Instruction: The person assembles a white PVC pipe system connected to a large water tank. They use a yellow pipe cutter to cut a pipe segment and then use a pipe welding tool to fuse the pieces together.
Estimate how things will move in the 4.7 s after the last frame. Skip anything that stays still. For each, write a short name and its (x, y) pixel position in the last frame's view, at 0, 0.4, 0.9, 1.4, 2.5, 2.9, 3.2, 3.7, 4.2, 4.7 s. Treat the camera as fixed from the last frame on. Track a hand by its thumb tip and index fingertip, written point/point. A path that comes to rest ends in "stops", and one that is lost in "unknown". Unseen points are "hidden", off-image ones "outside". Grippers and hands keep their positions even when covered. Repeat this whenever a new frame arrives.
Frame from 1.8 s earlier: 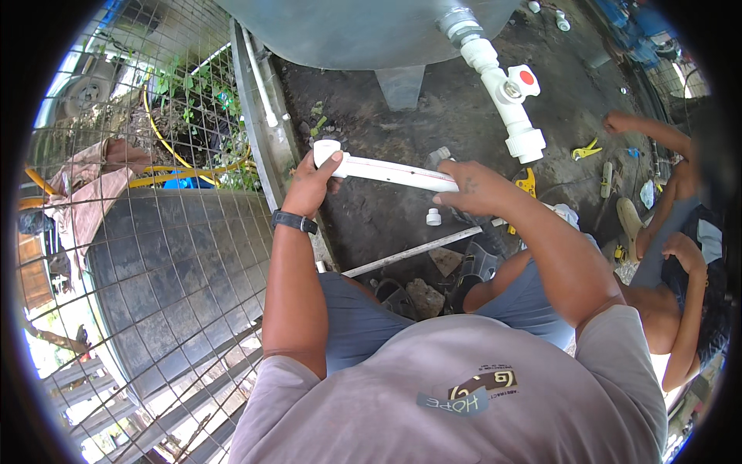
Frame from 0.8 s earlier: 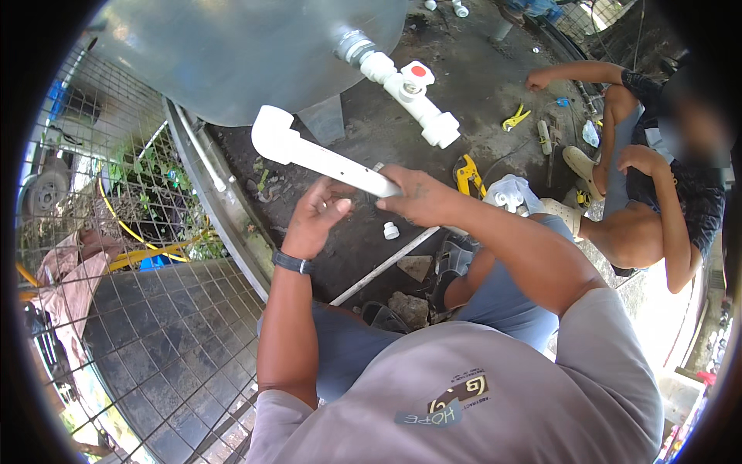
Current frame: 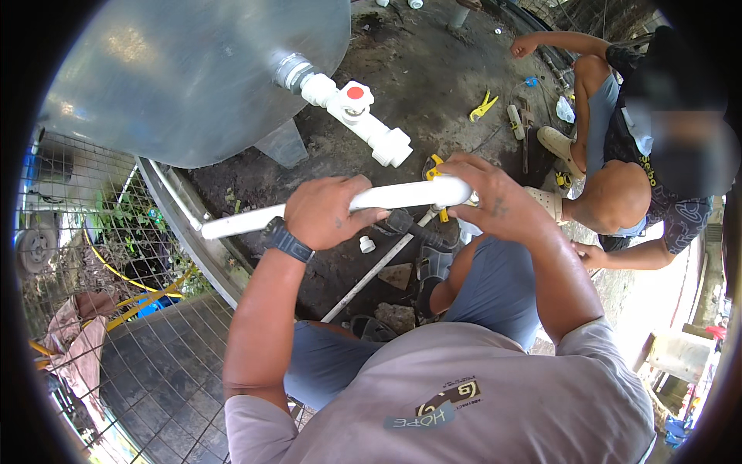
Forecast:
white PVC pipe with elbow: (362, 200) (372, 193) (279, 199) (295, 214) (280, 226) (291, 207) (291, 190) (274, 226) (269, 243) (285, 242)
large yellow pipe cutter: (437, 172) (437, 172) (437, 172) hidden (441, 182) (458, 164) (481, 96) (408, 89) (306, 170) (313, 161)
left hand: (380, 214)/(364, 195) (385, 203)/(365, 197) (309, 200)/(302, 206) (318, 214)/(313, 223) (302, 215)/(304, 228) (309, 200)/(307, 208) (305, 183)/(303, 191) (302, 217)/(289, 213) (291, 241)/(283, 235) (312, 244)/(303, 237)
right hand: (459, 208)/(447, 165) (435, 175)/(437, 147) (383, 167)/(408, 133) (376, 160)/(402, 129) (430, 202)/(445, 193) (453, 171)/(456, 170) (477, 102)/(476, 98) (400, 136)/(391, 114) (304, 202)/(297, 201) (335, 221)/(306, 179)

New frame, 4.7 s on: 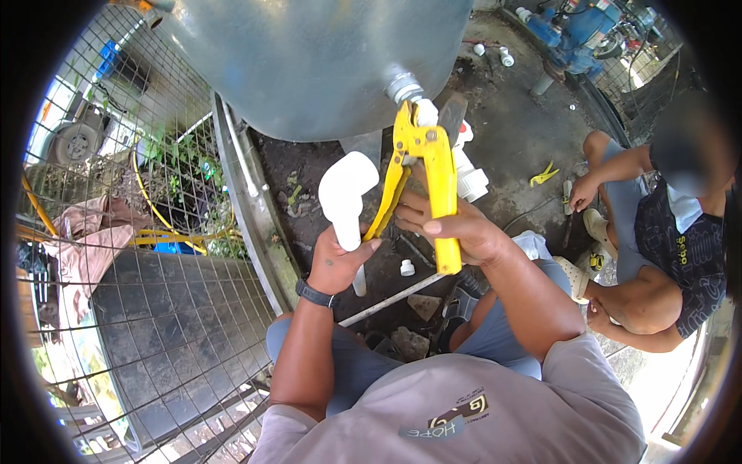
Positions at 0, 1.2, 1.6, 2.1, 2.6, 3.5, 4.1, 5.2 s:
white PVC pipe with elbow: (349, 234) (358, 226) (353, 242) (352, 244) (356, 240) (357, 240) (347, 252) (369, 212)
large yellow pipe cutter: (420, 168) (427, 217) (421, 226) (421, 229) (420, 229) stops
left hand: (374, 244)/(367, 235) (377, 191)/(376, 198) (373, 205)/(375, 204) (376, 207)/(376, 208) (374, 206)/(376, 212) (376, 207)/(375, 209) (396, 200)/(377, 190) (395, 204)/(379, 198)
right hand: (424, 224)/(397, 183) (431, 253)/(426, 192) (425, 261)/(419, 205) (426, 261)/(418, 207) (427, 261)/(420, 208) (428, 257)/(420, 209) (428, 261)/(421, 216) (429, 257)/(417, 211)

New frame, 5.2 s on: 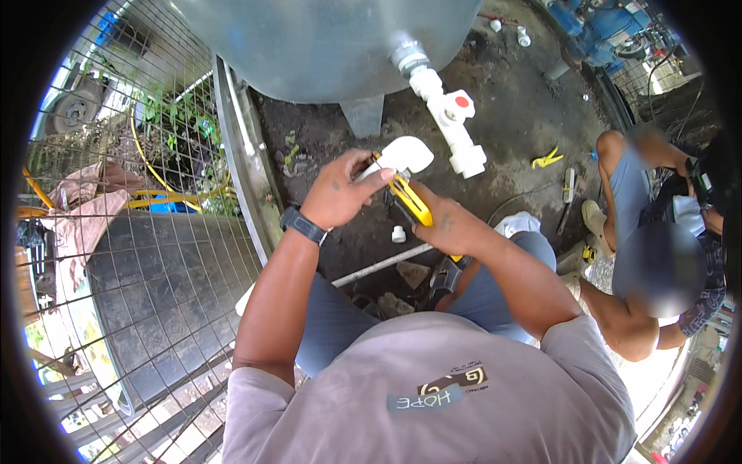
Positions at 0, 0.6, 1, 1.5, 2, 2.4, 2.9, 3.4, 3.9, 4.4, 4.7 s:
white PVC pipe with elbow: (365, 175) (366, 178) (368, 176) (366, 176) (364, 176) (372, 178) (372, 180) (379, 193) stops
left hand: (392, 170)/(377, 162) (393, 179)/(371, 158) (393, 176)/(371, 153) (389, 177)/(372, 154) (390, 172)/(374, 153) (395, 176)/(378, 157) (395, 177)/(377, 158) (398, 167)/(384, 182) (398, 170)/(383, 189) (396, 172)/(389, 183) (397, 173)/(391, 180)
right hand: (422, 227)/(414, 178) (424, 227)/(415, 178) (423, 227)/(417, 179) (418, 229)/(414, 181) (417, 227)/(418, 184) (416, 227)/(428, 214) (418, 229)/(432, 221) (419, 233)/(432, 224) (417, 236)/(430, 220) (414, 240)/(424, 221) (415, 246)/(422, 224)

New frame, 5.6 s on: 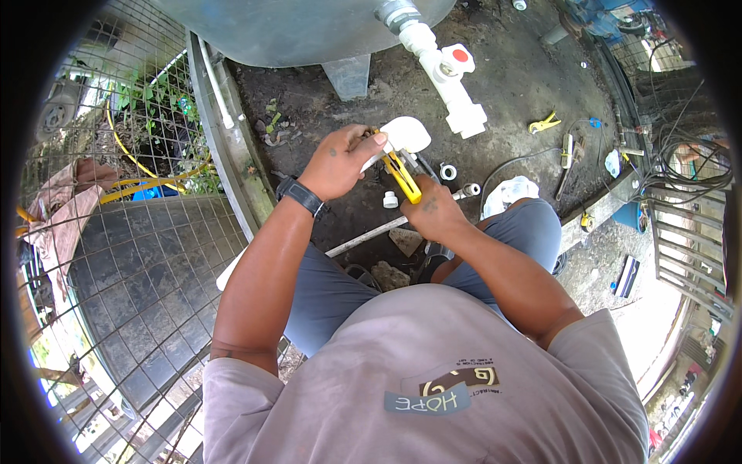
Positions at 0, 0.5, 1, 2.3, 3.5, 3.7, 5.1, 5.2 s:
white PVC pipe with elbow: (366, 166) (339, 187) (339, 160) (318, 165) (316, 189) (318, 190) (352, 169) (352, 170)
large yellow pipe cutter: (403, 179) (406, 181) (394, 169) (383, 177) (383, 186) (389, 186) (411, 173) (410, 174)
black and silver pipe welding tool: (417, 167) (417, 167) (417, 167) (436, 188) (502, 123) stops
left hand: (384, 134)/(375, 149) (377, 132)/(377, 139) (348, 175)/(333, 166) (401, 190)/(401, 192) (403, 194)/(402, 201) (408, 185)/(409, 196) (330, 180)/(328, 170) (330, 180)/(328, 171)
right hand: (407, 204)/(418, 193) (409, 210)/(420, 199) (397, 196)/(405, 190) (432, 217)/(446, 196) (435, 166)/(452, 158) (396, 209)/(395, 204) (405, 192)/(410, 199) (406, 192)/(412, 198)

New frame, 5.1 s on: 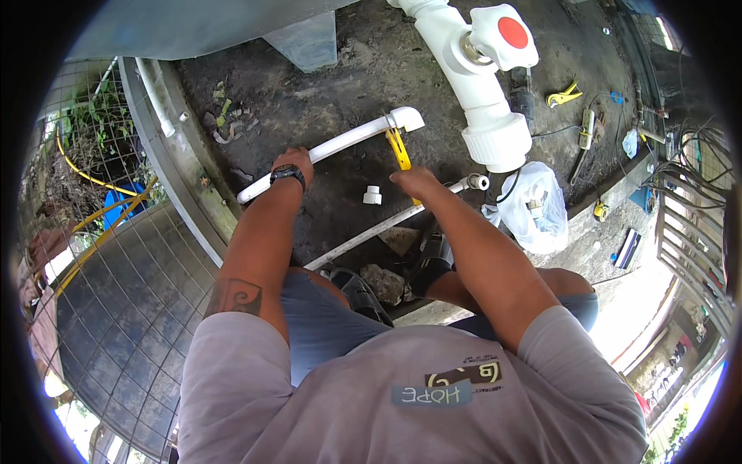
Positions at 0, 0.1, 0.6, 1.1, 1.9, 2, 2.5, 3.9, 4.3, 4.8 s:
left hand: (301, 168)/(298, 155) (302, 168)/(299, 155) (305, 167)/(299, 153) (305, 169)/(299, 155) (303, 164)/(299, 152) (306, 164)/(302, 151) (308, 162)/(306, 153) (429, 200)/(432, 195) (430, 196)/(436, 191) (430, 197)/(429, 191)
right hand: (393, 177)/(400, 182) (395, 177)/(403, 180) (404, 176)/(410, 175) (405, 179)/(410, 177) (406, 178)/(413, 173) (406, 177)/(412, 174) (400, 170)/(407, 168) (384, 169)/(396, 167) stops

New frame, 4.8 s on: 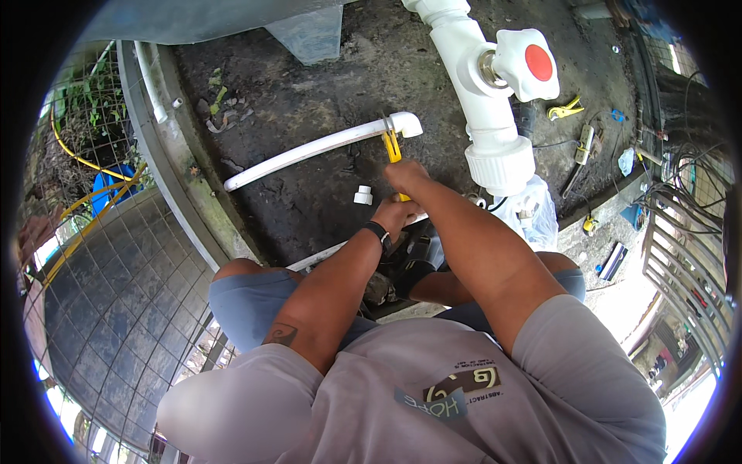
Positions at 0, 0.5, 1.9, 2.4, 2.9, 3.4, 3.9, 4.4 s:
left hand: (421, 204)/(420, 198) (422, 203)/(415, 196) (422, 200)/(424, 195) (424, 201)/(424, 191) (427, 197)/(419, 191) (422, 198)/(416, 196) (425, 188)/(427, 183) (423, 196)/(423, 195)

